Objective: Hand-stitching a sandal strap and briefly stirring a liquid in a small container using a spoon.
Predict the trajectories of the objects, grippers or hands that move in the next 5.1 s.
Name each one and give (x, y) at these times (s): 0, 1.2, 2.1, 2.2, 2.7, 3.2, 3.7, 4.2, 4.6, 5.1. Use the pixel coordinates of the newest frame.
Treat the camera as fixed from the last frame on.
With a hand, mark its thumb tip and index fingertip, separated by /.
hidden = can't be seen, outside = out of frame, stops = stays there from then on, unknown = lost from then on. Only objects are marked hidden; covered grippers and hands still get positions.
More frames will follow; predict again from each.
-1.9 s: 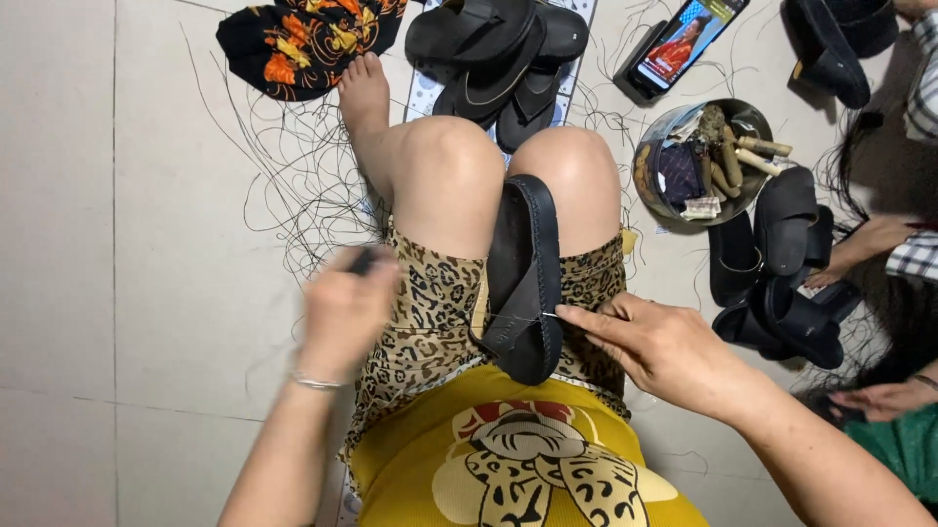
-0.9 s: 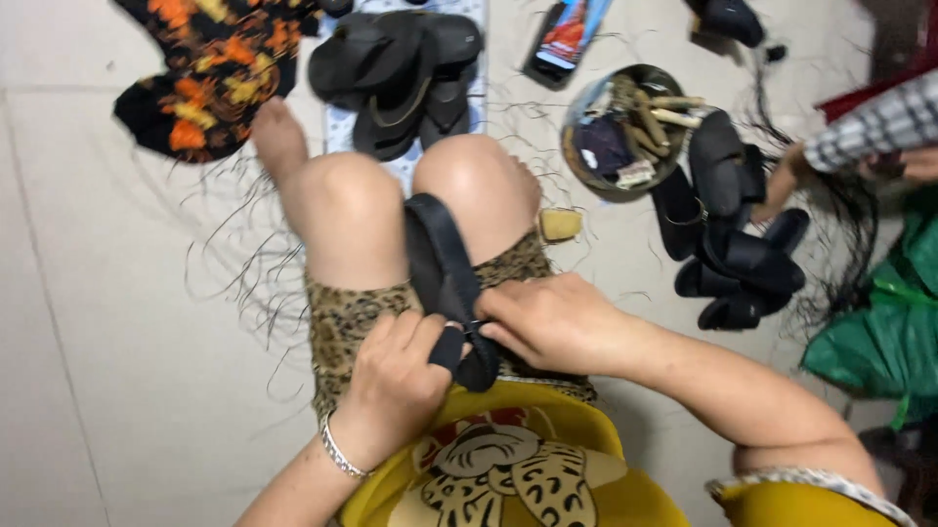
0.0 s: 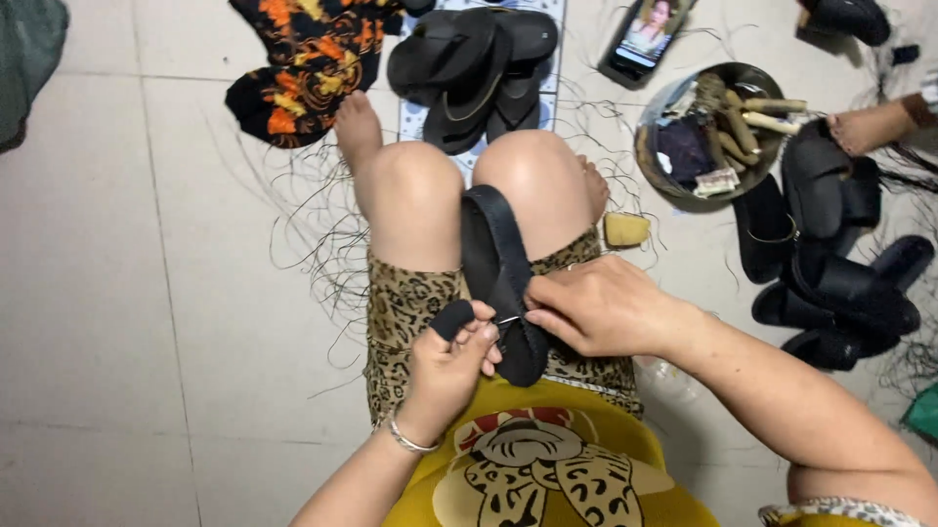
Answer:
black thong sandal: (501, 283) (499, 289) (474, 308) stops
wooden-handled stitching awl: (564, 310) hidden hidden (618, 329) (629, 314) (644, 295) (586, 319) (585, 321) hidden hidden
thin black stitching thread: (498, 324) (555, 339) hidden hidden hidden (675, 260) hidden hidden hidden hidden
left hand: (491, 333)/(493, 317) (504, 313)/(503, 307) (448, 370)/(477, 343) (418, 339)/(456, 357) (286, 282)/(310, 301) (435, 384)/(453, 360) (399, 308)/(407, 328) (495, 335)/(499, 318) (487, 320)/(491, 322) (525, 374)/(516, 380)
right hand: (538, 312)/(548, 304) (578, 334)/(594, 363) (682, 263)/(679, 241) (582, 322)/(570, 288) (570, 279)/(566, 320) (590, 312)/(599, 279) (589, 340)/(553, 316) (607, 336)/(555, 319) (562, 327)/(556, 315) (550, 335)/(558, 322)

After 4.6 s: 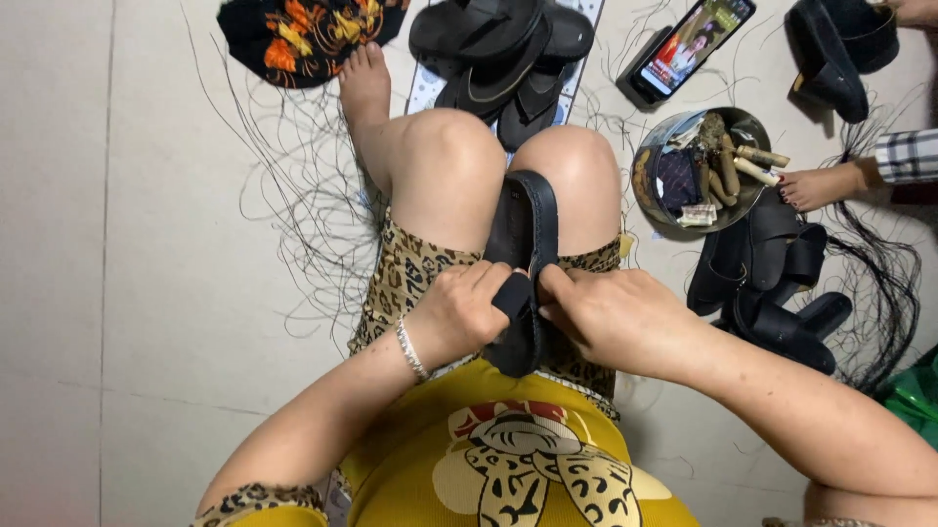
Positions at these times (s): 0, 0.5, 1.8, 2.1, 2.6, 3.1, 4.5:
thin black stitching thread: hidden hidden hidden hidden (577, 286) (605, 268) (559, 292)
left hand: (501, 288)/(503, 293) (529, 348)/(518, 353) (530, 309)/(522, 298) (547, 304)/(530, 275) (541, 301)/(527, 282) (534, 308)/(515, 286) (538, 299)/(506, 313)
right hand: (567, 309)/(561, 297) (554, 315)/(566, 303) (634, 310)/(611, 286) (607, 263)/(603, 301) (588, 290)/(572, 303) (606, 269)/(588, 276) (574, 287)/(565, 299)

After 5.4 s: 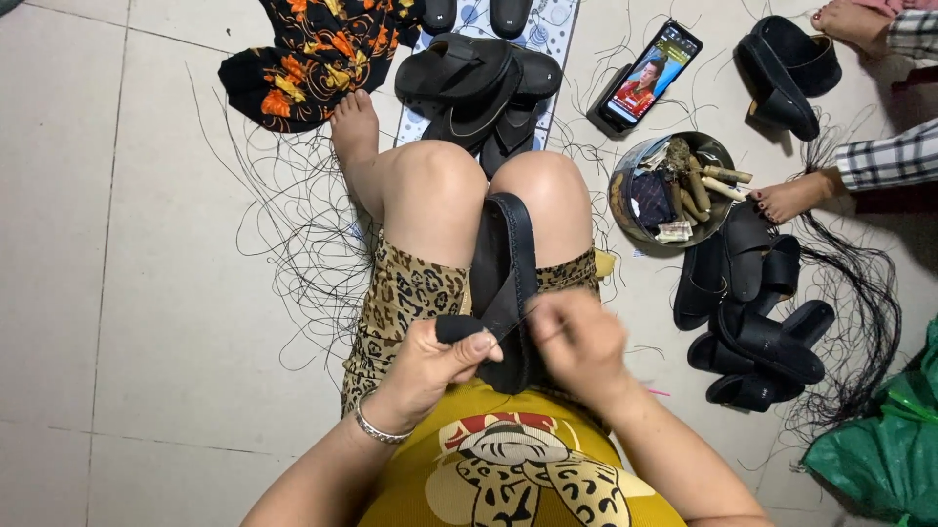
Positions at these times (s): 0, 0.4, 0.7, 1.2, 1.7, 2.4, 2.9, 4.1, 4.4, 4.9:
thin black stitching thread: (513, 325) (505, 329) (499, 332) (489, 336) hidden hidden hidden hidden hidden hidden
left hand: (484, 338)/(491, 354) (478, 369)/(486, 347) (529, 373)/(514, 377) (440, 390)/(398, 414) (324, 334)/(328, 317) (506, 388)/(497, 395) (517, 416)/(514, 396) (478, 320)/(490, 326) (479, 307)/(491, 320) (481, 313)/(495, 319)
right hand: (546, 305)/(542, 303) (851, 318)/(865, 313) (619, 310)/(612, 275) (546, 310)/(528, 323) (667, 242)/(685, 198) (587, 349)/(545, 302) (599, 348)/(554, 305) (560, 351)/(550, 331) (507, 352)/(490, 344) (506, 357)/(491, 351)

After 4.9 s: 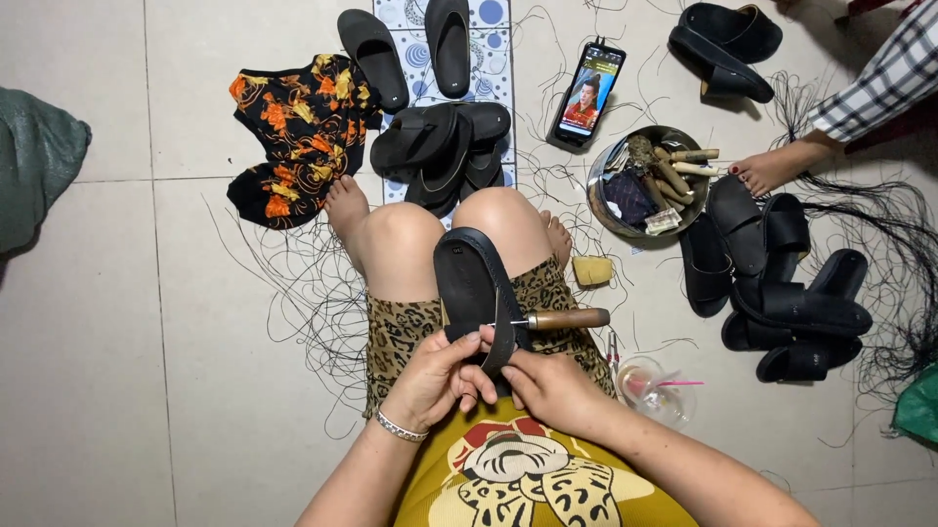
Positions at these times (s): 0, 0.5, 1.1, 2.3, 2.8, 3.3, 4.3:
thin black stitching thread: hidden (476, 353) (471, 317) hidden hidden hidden hidden
left hand: (472, 338)/(490, 340) (467, 410)/(469, 401) (437, 339)/(453, 328) (463, 318)/(481, 323) (456, 319)/(473, 323) (455, 318)/(472, 322) (449, 318)/(469, 320)
right hand: (513, 373)/(500, 370) (513, 356)/(511, 374) (517, 364)/(504, 349) (540, 414)/(497, 384) unknown

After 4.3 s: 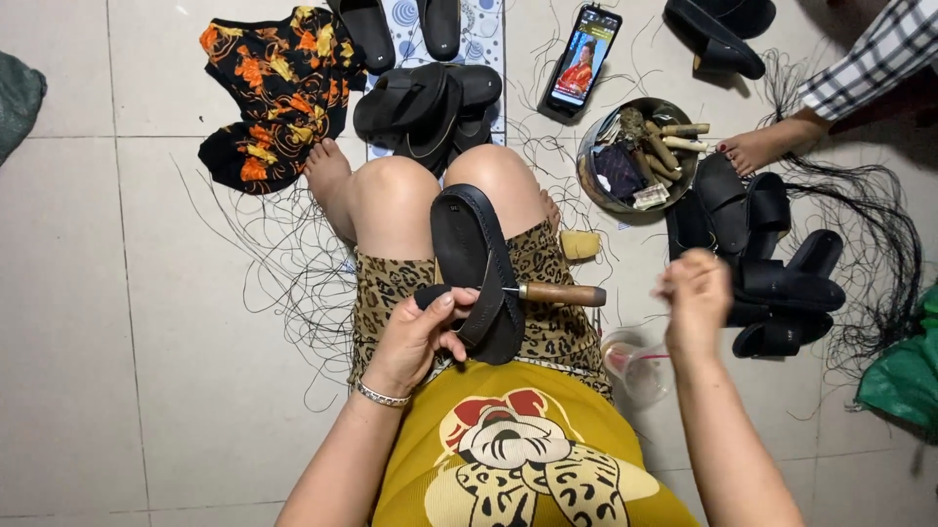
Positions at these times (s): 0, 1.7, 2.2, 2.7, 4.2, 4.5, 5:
left hand: (448, 298)/(469, 300) (446, 299)/(463, 298) (450, 298)/(467, 297) (454, 298)/(469, 296) (472, 306)/(474, 294) (482, 313)/(480, 294) (473, 308)/(471, 293)
right hand: (675, 274)/(686, 263) (669, 523)/(635, 487) unknown

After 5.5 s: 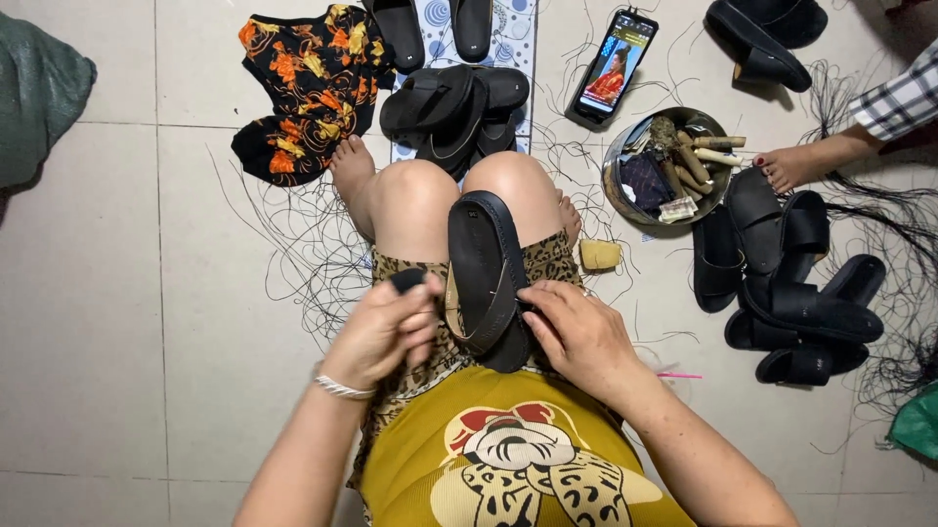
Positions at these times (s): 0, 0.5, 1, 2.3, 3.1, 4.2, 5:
black thong sandal: (487, 278) (495, 278) (493, 279) (506, 279) (519, 315) (519, 315) (537, 304)
wooden-handled stitching awl: (560, 310) (563, 312) (561, 307) (626, 313) outside (686, 240) (600, 306)
thin black stitching thread: (466, 300) (486, 305) hidden hidden hidden hidden hidden
left hand: (424, 286)/(436, 283) (116, 294)/(96, 287) (471, 323)/(477, 317) (521, 308)/(493, 341) (390, 321)/(388, 310) (282, 252)/(280, 249) (476, 387)/(494, 388)
right hand: (527, 315)/(524, 293) (540, 312)/(534, 295) (536, 308)/(526, 297) (593, 312)/(578, 296) outside (666, 252)/(661, 195) (607, 322)/(554, 298)

